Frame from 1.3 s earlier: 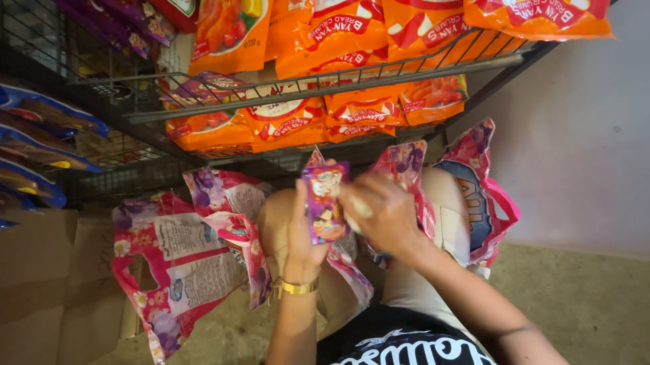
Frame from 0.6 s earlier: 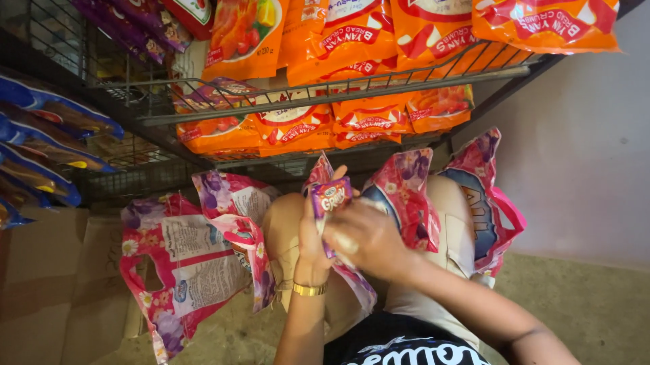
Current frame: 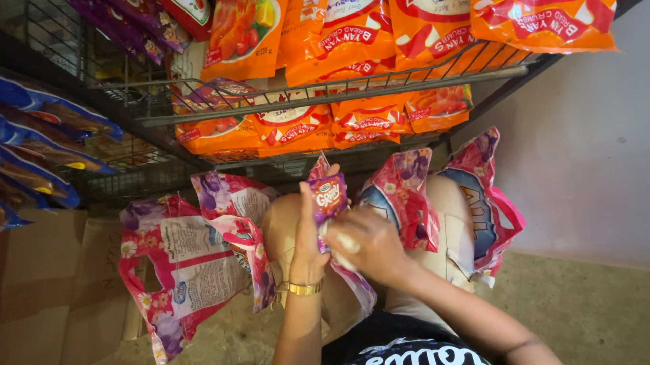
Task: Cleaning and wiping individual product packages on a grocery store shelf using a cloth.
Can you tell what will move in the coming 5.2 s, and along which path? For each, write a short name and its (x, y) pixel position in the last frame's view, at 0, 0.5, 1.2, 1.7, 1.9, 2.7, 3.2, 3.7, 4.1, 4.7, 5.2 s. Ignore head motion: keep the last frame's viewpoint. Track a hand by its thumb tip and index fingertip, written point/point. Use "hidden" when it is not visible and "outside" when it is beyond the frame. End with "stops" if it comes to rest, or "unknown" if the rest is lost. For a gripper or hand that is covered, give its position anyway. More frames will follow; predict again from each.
small purple sachet: (329, 210) (329, 216) (332, 206) (337, 218) (336, 220) (332, 212) (333, 208) (342, 205) (342, 225) (342, 216) (336, 207)
white cloth: (345, 246) (369, 255) (343, 218) (354, 200) (355, 206) (365, 202) (368, 203) (358, 237) (367, 207) (371, 206) (359, 243)
left hand: (300, 184)/(334, 167) (319, 188)/(322, 174) (317, 195)/(338, 180) (322, 203)/(337, 196) (327, 210)/(336, 204) (315, 215)/(342, 180) (315, 210)/(338, 171) (322, 192)/(345, 170) (333, 213)/(343, 202) (332, 211)/(346, 178) (318, 198)/(334, 164)
right hand: (331, 234)/(332, 226) (344, 231)/(338, 215) (323, 222)/(314, 215) (337, 184)/(343, 178) (332, 204)/(334, 195) (352, 186)/(358, 181) (355, 190)/(360, 183) (329, 248)/(330, 239) (351, 191)/(356, 182) (359, 191)/(364, 182) (341, 235)/(345, 226)

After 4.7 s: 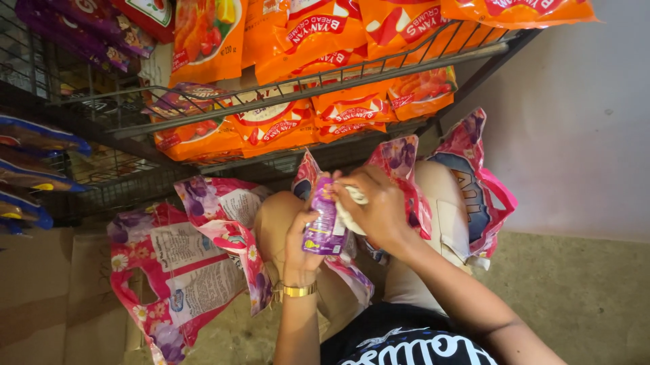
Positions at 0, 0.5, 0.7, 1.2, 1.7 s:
small purple sachet: (325, 216) (317, 208) (320, 215) (337, 231) (333, 228)
white cloth: (351, 205) (341, 243) (348, 215) (331, 198) (333, 202)
left hand: (314, 212)/(326, 178) (297, 202)/(312, 165) (307, 199)/(324, 173) (318, 206)/(334, 196) (317, 196)/(337, 174)
right hand: (338, 190)/(342, 181) (323, 237)/(326, 227) (327, 206)/(330, 189) (323, 206)/(323, 193) (327, 213)/(318, 201)

